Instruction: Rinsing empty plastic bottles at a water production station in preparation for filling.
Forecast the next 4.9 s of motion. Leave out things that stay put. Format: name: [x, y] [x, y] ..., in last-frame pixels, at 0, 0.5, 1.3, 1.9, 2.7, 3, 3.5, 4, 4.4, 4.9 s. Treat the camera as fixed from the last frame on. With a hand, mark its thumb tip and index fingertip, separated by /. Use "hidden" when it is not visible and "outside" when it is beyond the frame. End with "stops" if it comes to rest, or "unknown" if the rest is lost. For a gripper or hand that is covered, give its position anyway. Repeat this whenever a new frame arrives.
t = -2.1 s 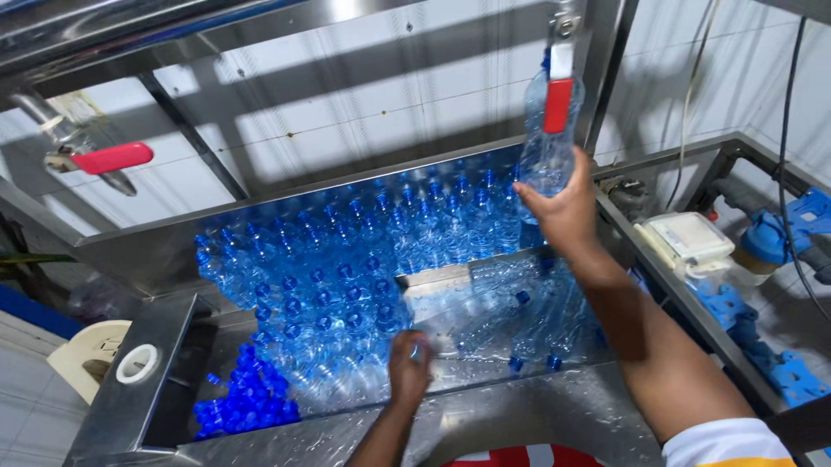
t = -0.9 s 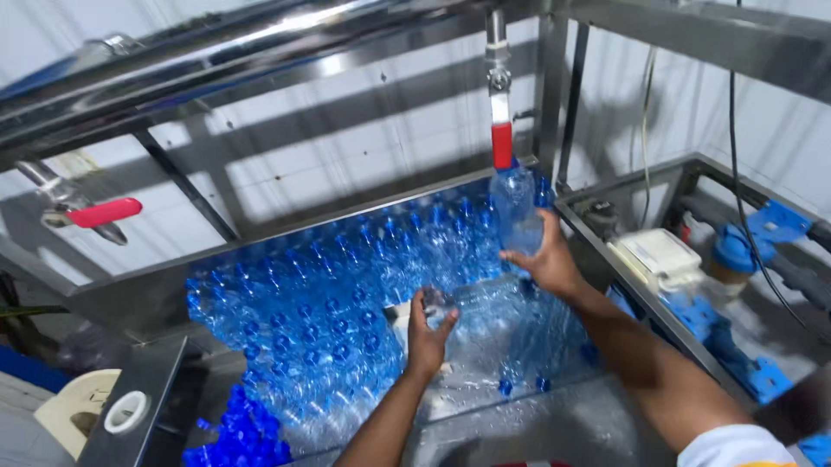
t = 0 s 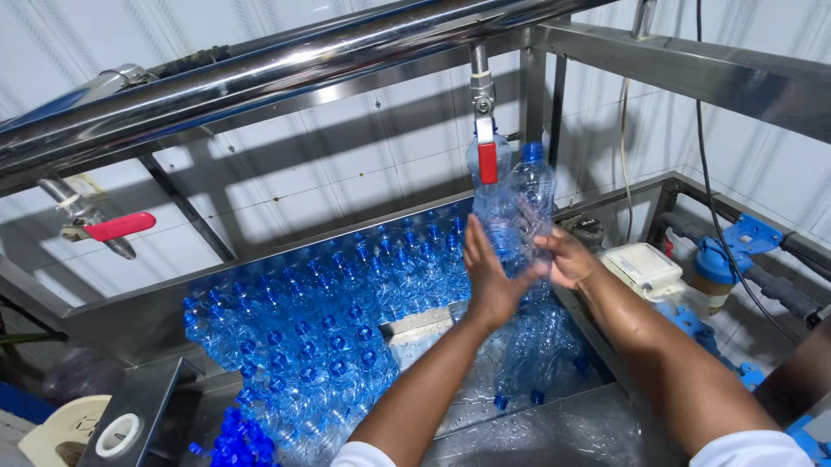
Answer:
clear plastic bottle with blue neck: [491, 188] [494, 168] [496, 165] [498, 164] [499, 170] [501, 165] [447, 268] [407, 323] [389, 328] [389, 328]
clear plastic bottle with blue neck: [530, 211] [554, 286] [586, 321] [575, 236] [537, 188] [542, 180] [508, 189] stops
left hand: [549, 264]/[469, 216] [519, 197]/[493, 187] [514, 197]/[487, 185] [519, 197]/[491, 184] [518, 196]/[485, 182] [508, 183]/[497, 178] [433, 286]/[429, 295] [424, 319]/[401, 325] [436, 330]/[423, 359] [437, 338]/[421, 352]
right hand: [531, 233]/[518, 222] [541, 303]/[548, 302] [572, 335]/[599, 337] [544, 269]/[580, 245] [529, 230]/[553, 182] [541, 223]/[564, 175] [497, 236]/[519, 189] [494, 232]/[513, 194] [504, 231]/[521, 192] [495, 228]/[515, 188]

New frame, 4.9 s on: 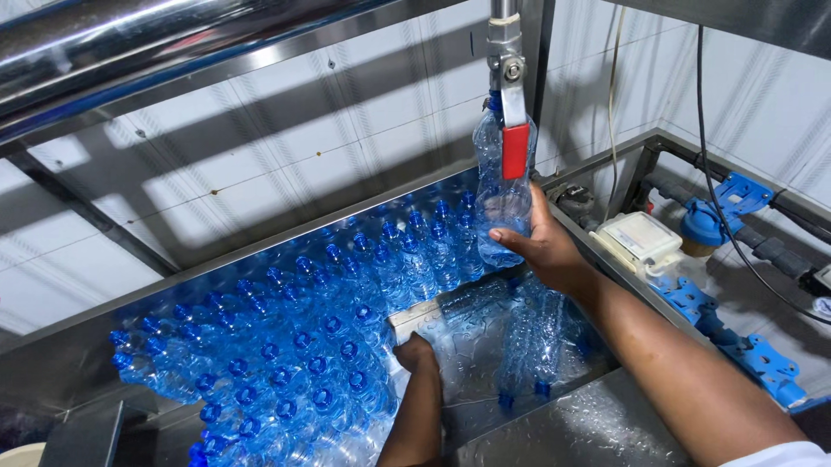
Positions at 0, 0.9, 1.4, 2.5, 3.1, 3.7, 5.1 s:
clear plastic bottle with blue neck: [503, 185] [500, 199] [519, 234] [543, 199] [527, 209] [528, 217] [550, 212]
clear plastic bottle with blue neck: [467, 311] [457, 317] [457, 356] [566, 262] [557, 234] [567, 234] [565, 207]
left hand: [415, 328]/[398, 344] [464, 338]/[436, 318] [463, 353]/[432, 321] [515, 195]/[475, 177] [519, 191]/[484, 173] [528, 197]/[493, 180] [516, 193]/[479, 177]
right hand: [489, 231]/[505, 174] [486, 234]/[499, 179] [491, 236]/[507, 181] [529, 247]/[514, 236] [537, 213]/[539, 195] [525, 272]/[550, 188] [528, 247]/[546, 179]

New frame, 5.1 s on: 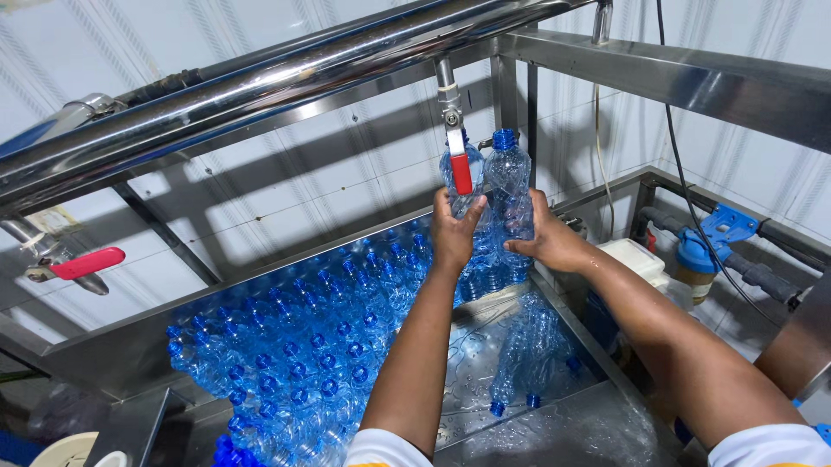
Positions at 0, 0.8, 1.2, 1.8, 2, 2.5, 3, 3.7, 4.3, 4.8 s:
clear plastic bottle with blue neck: [462, 179] [433, 286] [394, 351] [388, 345] [386, 354] stops
clear plastic bottle with blue neck: [508, 197] [489, 196] [477, 201] [480, 202] [476, 204] [468, 195] [464, 192] stops
clear plastic bottle with blue neck: [540, 359] [540, 359] [540, 359] [540, 359] [540, 359] [540, 359] [536, 362] [518, 195] [514, 194] [513, 190]
left hand: [485, 196]/[462, 188] [452, 308]/[427, 301] [425, 343]/[397, 343] [410, 358]/[378, 363] [420, 356]/[394, 374] [477, 201]/[450, 194] [497, 207]/[472, 207] [494, 207]/[471, 205] [486, 206]/[466, 205] [484, 208]/[466, 206]
right hand: [502, 242]/[517, 189] [486, 241]/[500, 184] [461, 242]/[480, 211] [469, 248]/[480, 212] [465, 244]/[477, 207] [463, 241]/[475, 200] [533, 353]/[524, 350] [521, 217]/[524, 195] [503, 245]/[517, 197] [501, 234]/[512, 198]

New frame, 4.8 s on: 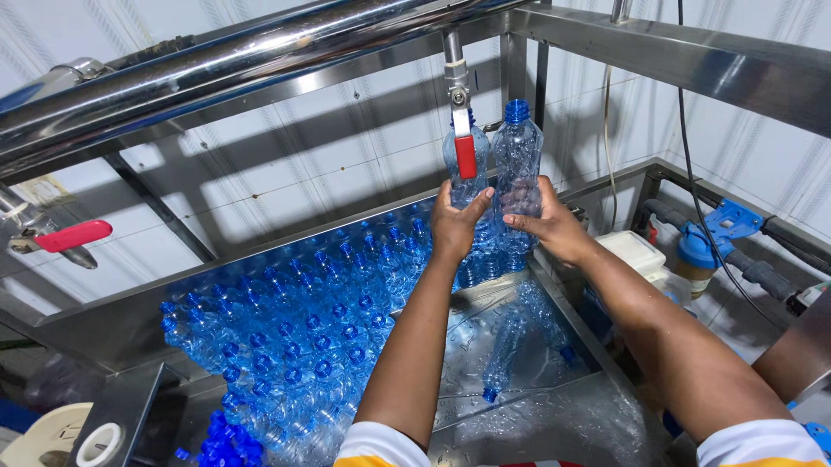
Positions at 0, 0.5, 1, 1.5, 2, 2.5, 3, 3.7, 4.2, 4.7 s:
clear plastic bottle with blue neck: [466, 170] [466, 172] [467, 170] [466, 171] [467, 170] [466, 170] [462, 184] [397, 363] [394, 363] hidden
clear plastic bottle with blue neck: [517, 175] [517, 180] [518, 166] [516, 171] [516, 169] [516, 168] [518, 172] [471, 186] [473, 186] [468, 181]
left hand: [486, 194]/[467, 190] [486, 193]/[467, 189] [487, 195]/[467, 191] [494, 189]/[472, 185] [489, 192]/[467, 188] [492, 191]/[470, 185] [490, 204]/[469, 201] [395, 374]/[392, 381] [416, 373]/[401, 379] [498, 187]/[465, 167]
right hand: [502, 221]/[515, 184] [499, 246]/[523, 193] [507, 223]/[522, 176] [510, 216]/[521, 181] [508, 218]/[518, 181] [507, 219]/[520, 182] [520, 218]/[540, 174] [461, 224]/[482, 184] [465, 224]/[493, 178] [465, 230]/[485, 184]

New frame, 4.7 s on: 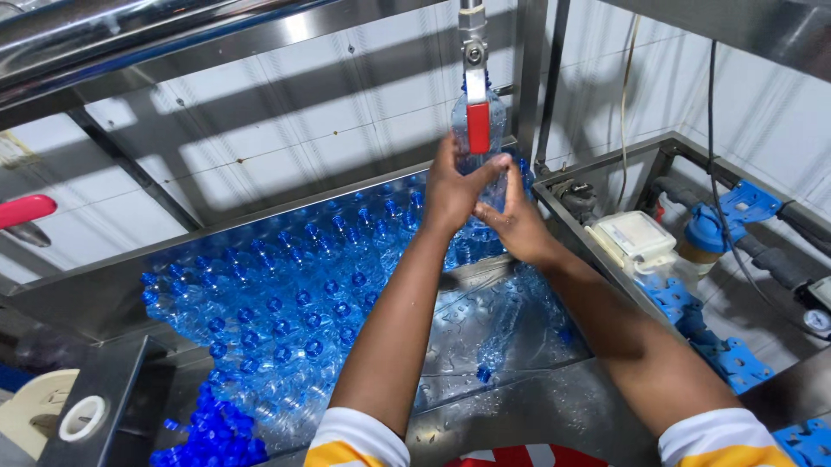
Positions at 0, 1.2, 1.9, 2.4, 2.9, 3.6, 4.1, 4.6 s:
clear plastic bottle with blue neck: [497, 333] [485, 318] [487, 324] stops
clear plastic bottle with blue neck: [547, 305] [547, 305] [533, 306] [543, 304] [574, 221] [545, 175] [553, 150] [542, 145]
left hand: [511, 158]/[474, 132] [507, 157]/[484, 150] stops
right hand: [470, 204]/[495, 152] [488, 340]/[486, 296] [534, 319]/[526, 290] [527, 298]/[545, 305] [599, 188]/[585, 194] [534, 154]/[536, 136] [534, 150]/[541, 127] [517, 182]/[543, 127]

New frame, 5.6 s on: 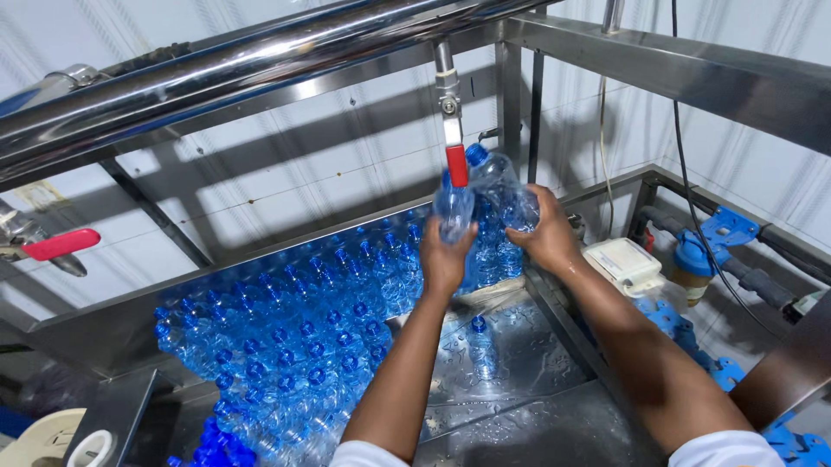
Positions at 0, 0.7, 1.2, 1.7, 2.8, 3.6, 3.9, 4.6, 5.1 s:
clear plastic bottle with blue neck: [454, 208] [317, 426] [296, 416] [315, 430] stops
clear plastic bottle with blue neck: [482, 348] [482, 348] [482, 348] [482, 348] [482, 348] [482, 348] [486, 350] [521, 166] [522, 178]
clear plastic bottle with blue neck: [503, 188] [476, 184] [479, 187] [489, 204] [478, 183] [473, 172] [473, 174] [467, 175] [465, 176]
left hand: [484, 224]/[457, 221] [346, 426]/[331, 428] [294, 431]/[298, 443] [317, 456]/[307, 461] [398, 318]/[386, 302] [507, 193]/[466, 178] [503, 190]/[463, 173] stops
right hand: [506, 232]/[524, 186] [454, 220]/[482, 198] [455, 217]/[484, 192] [471, 209]/[495, 188] [457, 227]/[493, 189] [505, 384]/[505, 323] [489, 377]/[489, 342] [499, 219]/[529, 181] [498, 225]/[515, 187]

